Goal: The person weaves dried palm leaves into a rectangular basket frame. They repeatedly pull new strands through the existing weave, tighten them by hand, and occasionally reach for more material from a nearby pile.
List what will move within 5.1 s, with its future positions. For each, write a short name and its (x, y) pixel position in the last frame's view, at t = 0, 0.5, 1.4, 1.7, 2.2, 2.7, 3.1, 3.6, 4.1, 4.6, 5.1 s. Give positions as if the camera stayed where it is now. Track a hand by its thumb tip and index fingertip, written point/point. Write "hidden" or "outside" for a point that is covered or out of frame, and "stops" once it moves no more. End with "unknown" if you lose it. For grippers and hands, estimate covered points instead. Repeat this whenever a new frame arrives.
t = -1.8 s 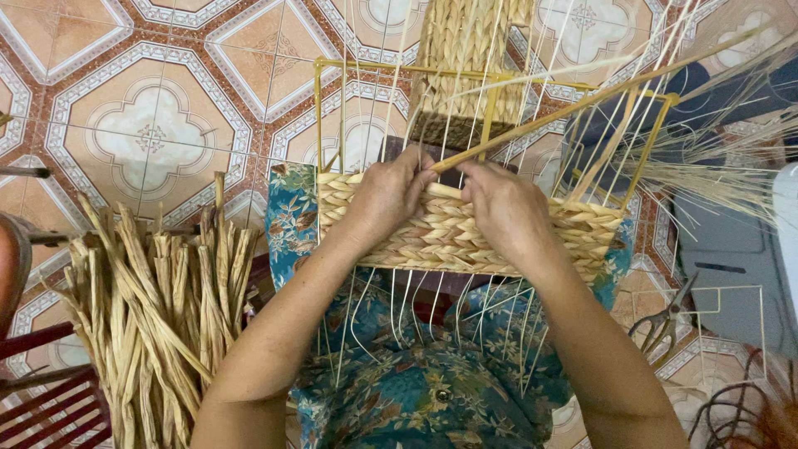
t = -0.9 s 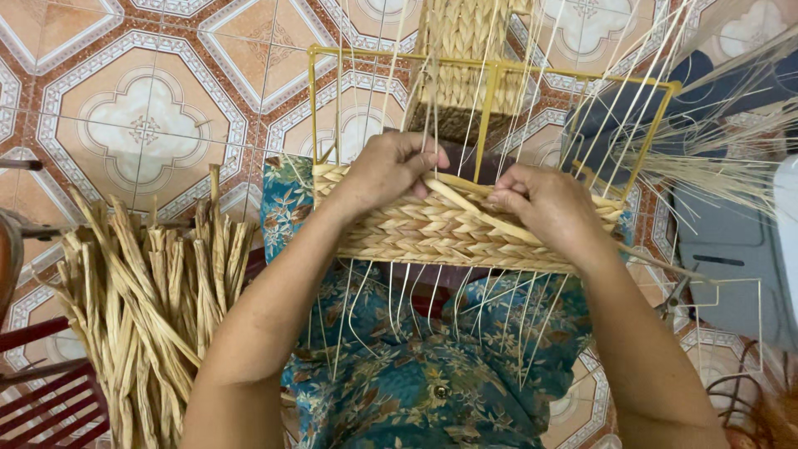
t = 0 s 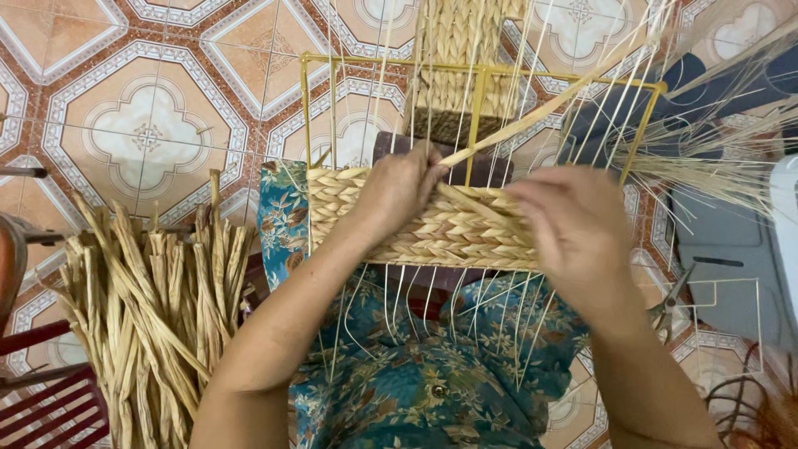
dried leaf strand with brown tip: (489, 212) (494, 243) (504, 243) (594, 224) (553, 87) (462, 74) (485, 128) (575, 209) (520, 238) (519, 249) (514, 246)
pale dried leaf strand: (549, 107) (479, 88) (530, 190) (553, 191) (575, 195) (552, 252) (547, 243) (559, 241) (587, 203) (578, 148) (546, 199)
left hand: (446, 169)/(435, 172) (442, 158)/(438, 162) (446, 158)/(439, 140) (469, 175)/(473, 163) (466, 178)/(453, 176) (468, 169)/(467, 169) (464, 176)/(463, 164) (480, 203)/(488, 179) (475, 190)/(473, 180) (487, 170)/(494, 169) (488, 163)/(491, 166)
right hand: (524, 197)/(513, 186) (508, 146)/(502, 144) (568, 193)/(568, 181) (518, 208)/(516, 203) (460, 170)/(461, 156) (492, 148)/(486, 133) (520, 193)/(511, 186) (558, 243)/(531, 238) (481, 169)/(472, 165) (536, 185)/(539, 156) (553, 209)/(558, 203)

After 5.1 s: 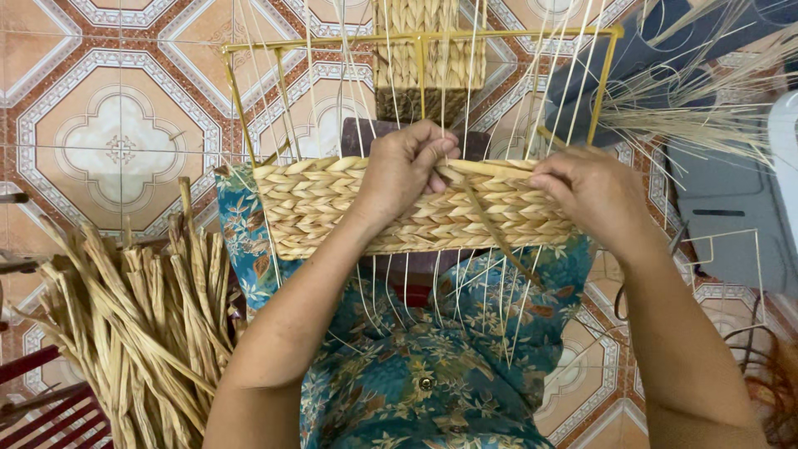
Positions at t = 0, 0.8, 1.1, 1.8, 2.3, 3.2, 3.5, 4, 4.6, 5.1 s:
yellow wire basket frame with woven panel: (421, 191) (425, 192) (423, 191) (419, 188) (427, 189) (427, 189) (427, 189) (417, 195) (409, 201) (409, 201)
dried leaf strand with brown tip: (490, 224) (556, 91) (563, 77) (515, 167) (541, 164) (552, 166) (552, 166) (552, 166) (515, 180) (595, 177)
pale dried leaf strand: (517, 171) (594, 176) (586, 193) (519, 190) (519, 188) (519, 188) (519, 188) (519, 188) (508, 195) (477, 195)
long golden dried leaf strand: hidden hidden hidden hidden hidden (107, 231) (402, 190) (595, 213) (686, 201) (675, 185)
left hand: (450, 140)/(455, 143) (462, 144)/(452, 146) (464, 161)/(461, 161) (468, 138)/(472, 142) (148, 224)/(141, 211) (132, 300)/(143, 296) (309, 273)/(315, 270) (400, 257)/(403, 234) (460, 166)/(458, 157) (458, 188)/(449, 183)
right hand: (526, 180)/(532, 173) (490, 174)/(485, 166) (481, 130)/(477, 131) (518, 170)/(528, 162) (612, 179)/(613, 175) (561, 199)/(552, 193) (499, 221)/(490, 181) (763, 195)/(752, 192) (558, 189)/(556, 179) (475, 174)/(471, 165)

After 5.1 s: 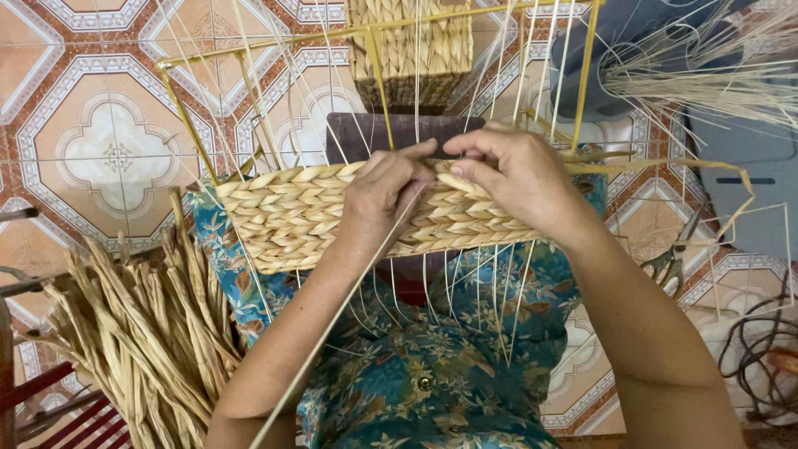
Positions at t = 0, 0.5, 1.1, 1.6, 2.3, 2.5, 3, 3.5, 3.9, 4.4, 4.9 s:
dried leaf strand with brown tip: (586, 157) (596, 152) (595, 152) hidden hidden hidden (515, 195) (533, 209) (526, 209) hidden hidden
pale dried leaf strand: (464, 185) (463, 186) (547, 75) (585, 115) (553, 144) (551, 146) (546, 152) (528, 175) (532, 180) (507, 167) (558, 115)
long golden dried leaf strand: (667, 162) (672, 161) (672, 160) (654, 217) (485, 184) (645, 169) (606, 74) (656, 98) (539, 162) (518, 153) hidden
left hand: (436, 181)/(426, 177) (436, 156)/(424, 151) (450, 153)/(441, 151) (452, 152)/(452, 155) (466, 152)/(456, 130) (474, 156)/(473, 155) (478, 157)/(475, 152) (476, 155)/(471, 157) (481, 132)/(487, 134) (479, 162)/(489, 138) (492, 152)/(480, 143)
right hand: (456, 164)/(451, 155) (458, 169)/(468, 152) (476, 155)/(474, 142) (487, 150)/(488, 136) (497, 203)/(512, 189) (511, 163)/(522, 160) (504, 134)/(491, 117) (549, 127)/(537, 117) (543, 168)/(553, 160) (517, 175)/(529, 170) (509, 141)/(508, 132)

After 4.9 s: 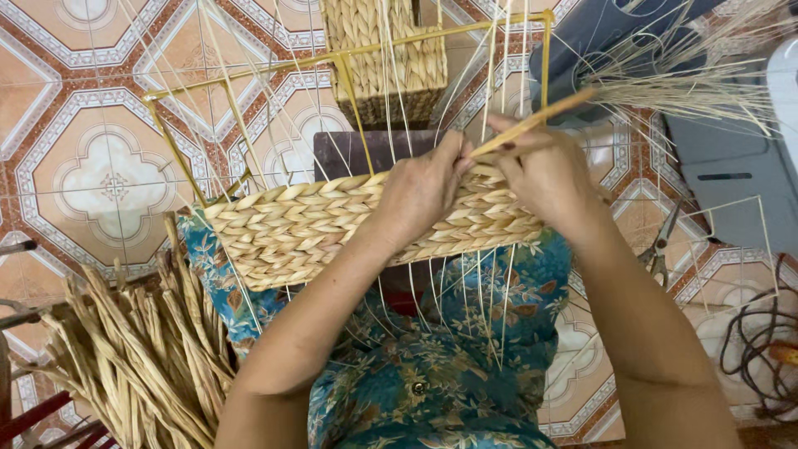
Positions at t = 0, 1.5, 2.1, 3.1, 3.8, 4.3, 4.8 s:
dried leaf strand with brown tip: hidden hidden (541, 205) (532, 202) (557, 127) hidden hidden
pale dried leaf strand: (534, 120) hidden (536, 175) (534, 172) (539, 120) (537, 139) (535, 156)
long golden dried leaf strand: hidden (543, 162) (597, 92) (585, 152) (551, 171) (547, 189) (569, 193)
left hand: (472, 158)/(460, 150) (497, 163)/(499, 151) (486, 147)/(485, 147) (463, 127)/(465, 123) (516, 147)/(507, 135) (511, 137)/(513, 127) (527, 140)/(531, 141)
right hand: (489, 147)/(487, 138) (557, 161)/(558, 153) (589, 84)/(577, 95) (573, 164)/(595, 141) (563, 131)/(549, 113) (530, 144)/(532, 134) (556, 160)/(557, 158)

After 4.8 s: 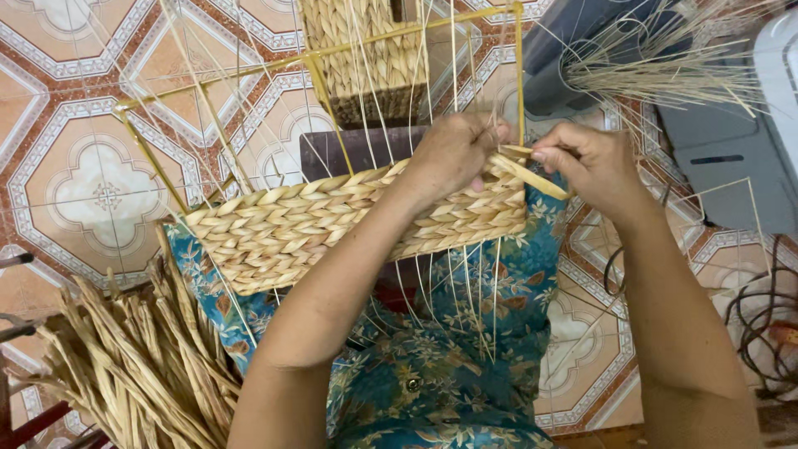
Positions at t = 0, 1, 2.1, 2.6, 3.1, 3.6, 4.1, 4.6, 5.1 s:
yellow wire basket frame with woven panel: (359, 208) (352, 223) (352, 223) (352, 223) (352, 223) (352, 223) (328, 239) (330, 236) (325, 233)
long golden dried leaf strand: (549, 187) (542, 234) (542, 234) (542, 234) (542, 234) (542, 234) (539, 254) (532, 250) (518, 236)
long flat dried leaf strand: hidden hidden (77, 367) (227, 338) (333, 295) (445, 261) (622, 206) (605, 184) (614, 183)
left hand: (506, 135)/(511, 136) (144, 347)/(140, 349) (95, 382)/(112, 368) (222, 346)/(222, 330) (207, 360)/(195, 351) (215, 282)/(222, 274) (461, 175)/(455, 163) (458, 199)/(449, 193) (461, 166)/(451, 156)
right hand: (538, 154)/(539, 152) (617, 256)/(606, 247) (474, 274)/(464, 262) (228, 363)/(207, 327) (448, 296)/(442, 286) (600, 238)/(604, 229) (496, 179)/(496, 168) (463, 179)/(461, 163) (493, 193)/(503, 185)

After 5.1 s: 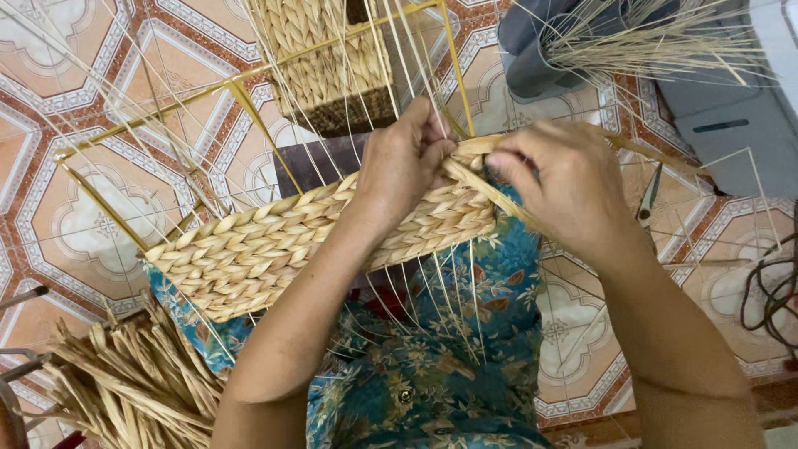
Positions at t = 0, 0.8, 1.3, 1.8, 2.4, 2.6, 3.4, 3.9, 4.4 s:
long golden dried leaf strand: (517, 211) (466, 51) (455, 43) (466, 72) (578, 65) (603, 43) (497, 151) (487, 139) (606, 173)
long flat dried leaf strand: (617, 143) (615, 156) (507, 159) (521, 171) (557, 186) (561, 186) (262, 50) (278, 33) (402, 47)
left hand: (453, 143)/(441, 133) (465, 139)/(449, 142) (466, 125)/(464, 121) (461, 116)/(464, 113) (473, 137)/(477, 121) (474, 136)/(481, 117) (473, 113)/(472, 118) (467, 106)/(467, 118) (455, 123)/(451, 115)
right hand: (487, 167)/(497, 158) (478, 111)/(464, 105) (477, 104)/(458, 76) (519, 102)/(498, 92) (619, 81)/(605, 79) (639, 75)/(627, 82) (489, 152)/(491, 139) (484, 138)/(480, 129) (476, 139)/(471, 137)

